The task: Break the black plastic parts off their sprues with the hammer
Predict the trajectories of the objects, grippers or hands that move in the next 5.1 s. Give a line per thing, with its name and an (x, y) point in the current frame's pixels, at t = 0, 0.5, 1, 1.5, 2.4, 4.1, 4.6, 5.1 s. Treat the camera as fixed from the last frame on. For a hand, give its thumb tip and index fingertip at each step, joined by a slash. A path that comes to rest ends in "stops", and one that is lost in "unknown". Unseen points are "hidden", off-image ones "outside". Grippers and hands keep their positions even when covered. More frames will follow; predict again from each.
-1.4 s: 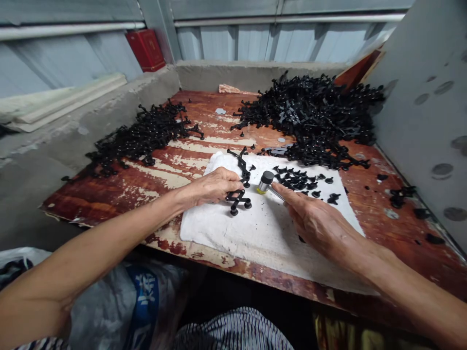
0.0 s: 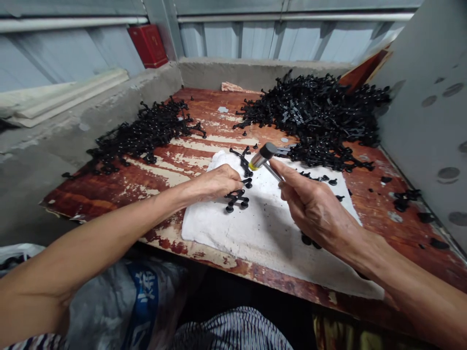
small hammer with yellow and black tips: (268, 163) (255, 172) (259, 171) (289, 173) (307, 186) (305, 197) stops
black plastic lattice piece with round ends: (239, 196) (236, 196) (238, 196) (265, 204) (252, 201) (267, 192) stops
left hand: (239, 189)/(232, 194) (240, 189)/(232, 193) (240, 189)/(232, 193) (265, 189)/(251, 192) (260, 196)/(257, 204) (273, 188)/(268, 195) (275, 189)/(264, 195) (273, 187)/(263, 194)
right hand: (285, 188)/(266, 159) (281, 195)/(259, 169) (281, 193)/(262, 172) (285, 189)/(291, 193) (317, 204)/(313, 205) (325, 224)/(313, 223) stops

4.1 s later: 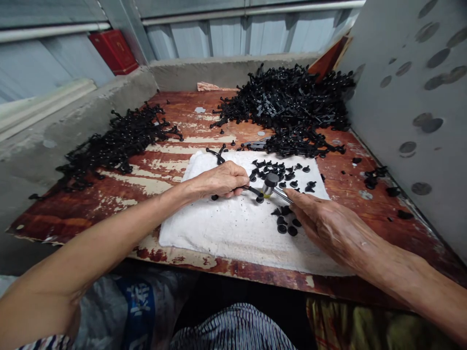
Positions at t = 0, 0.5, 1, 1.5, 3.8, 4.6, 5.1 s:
small hammer with yellow and black tips: (277, 189) (277, 189) (278, 189) (280, 163) hidden (292, 184) (350, 232)
black plastic lattice piece with round ends: (219, 155) (219, 155) (219, 155) (219, 155) (228, 159) (272, 231) (257, 224)
left hand: (248, 183)/(241, 191) (249, 184)/(237, 191) (247, 182)/(236, 191) (245, 184)/(237, 188) (214, 152)/(221, 156) (284, 232)/(280, 232) (267, 216)/(253, 226)
right hand: (296, 212)/(286, 213) (297, 213)/(284, 210) (297, 213)/(283, 213) (298, 187)/(281, 159) unknown

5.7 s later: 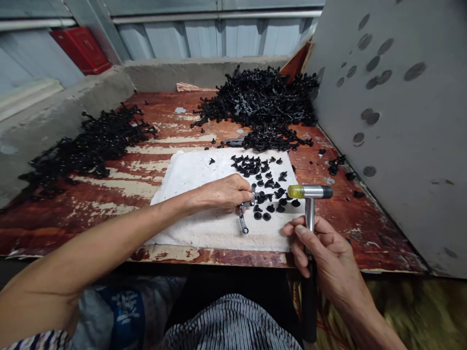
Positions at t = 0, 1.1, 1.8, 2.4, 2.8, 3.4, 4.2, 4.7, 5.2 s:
small hammer with yellow and black tips: (309, 213) (315, 214) (315, 213) (318, 214) (317, 214) (317, 215) (291, 213) (271, 180) (261, 184)
black plastic lattice piece with round ends: (244, 209) (241, 218) (233, 206) (237, 207) (233, 205) stops
left hand: (250, 196)/(242, 203) (248, 208)/(235, 215) (239, 198)/(230, 205) (245, 199)/(232, 204) (244, 198)/(232, 204) (243, 197)/(232, 204) (240, 197)/(231, 205) (239, 199)/(230, 205) (238, 201)/(228, 205)
right hand: (296, 223)/(294, 224) (301, 226)/(298, 224) (300, 226)/(299, 225) (302, 226)/(300, 224) (301, 227)/(300, 225) (300, 226)/(299, 225) (294, 229)/(283, 213) (292, 211)/(271, 177) (291, 215)/(269, 182)

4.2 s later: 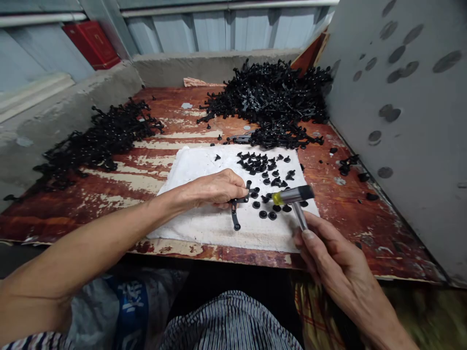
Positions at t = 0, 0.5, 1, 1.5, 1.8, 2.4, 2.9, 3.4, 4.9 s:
small hammer with yellow and black tips: (299, 212) (279, 178) (268, 181) (275, 183) (255, 179) (275, 183) (311, 214) stops
black plastic lattice piece with round ends: (238, 202) (238, 202) (236, 201) (234, 204) (236, 219) (237, 200) (244, 202) stops
left hand: (246, 194)/(236, 202) (244, 196)/(235, 201) (243, 198)/(233, 202) (245, 197)/(235, 203) (251, 209)/(237, 215) (248, 197)/(238, 194) (249, 199)/(240, 195) stops
right hand: (302, 229)/(290, 212) (300, 211)/(279, 174) (299, 214)/(277, 179) (287, 199)/(271, 185) (254, 193)/(264, 200) (266, 199)/(271, 204) (301, 227)/(295, 231) stops

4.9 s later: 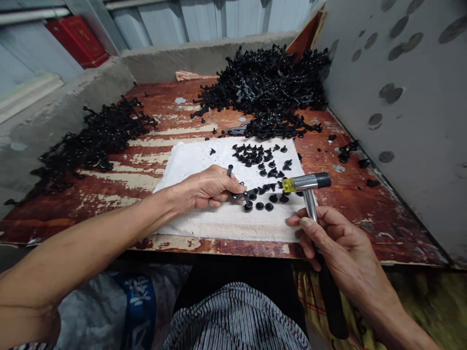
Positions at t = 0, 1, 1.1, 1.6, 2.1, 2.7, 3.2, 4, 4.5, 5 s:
small hammer with yellow and black tips: (310, 203) (310, 203) (310, 203) (293, 199) (294, 178) (303, 184) (271, 185) (295, 184) (311, 206) (310, 205)
black plastic lattice piece with round ends: (241, 193) (240, 193) (240, 193) (239, 193) (240, 192) (239, 192) (241, 192) (236, 190) (248, 232) (248, 230)
left hand: (243, 191)/(237, 187) (243, 191)/(237, 188) (245, 190)/(238, 188) (244, 192)/(239, 183) (242, 191)/(239, 184) (241, 192)/(238, 184) (242, 191)/(238, 184) (242, 182)/(237, 182) (257, 218)/(243, 231) (258, 216)/(243, 228)
right hand: (300, 215)/(293, 221) (300, 215)/(293, 221) (300, 215)/(293, 221) (299, 219)/(289, 197) (305, 221)/(287, 175) (313, 219)/(301, 171) (301, 222)/(273, 182) (307, 212)/(291, 178) (317, 224)/(306, 197) (318, 224)/(306, 196)

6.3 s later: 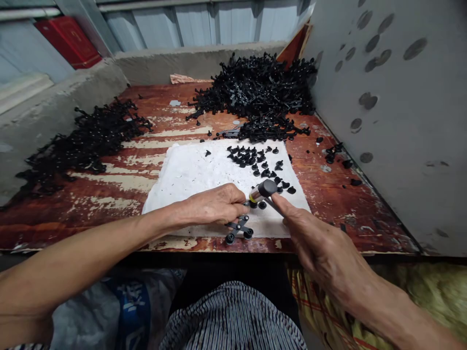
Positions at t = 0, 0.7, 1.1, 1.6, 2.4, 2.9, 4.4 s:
small hammer with yellow and black tips: hidden (286, 189) (286, 191) (284, 194) (282, 198) (309, 204) (303, 222)
black plastic lattice piece with round ends: (240, 224) (237, 219) (232, 215) (231, 213) (232, 216) (259, 219) (257, 220)
left hand: (247, 212)/(234, 220) (247, 212)/(234, 213) (244, 211)/(231, 209) (243, 212)/(232, 208) (243, 209)/(232, 209) (247, 197)/(237, 201) (259, 210)/(243, 219)

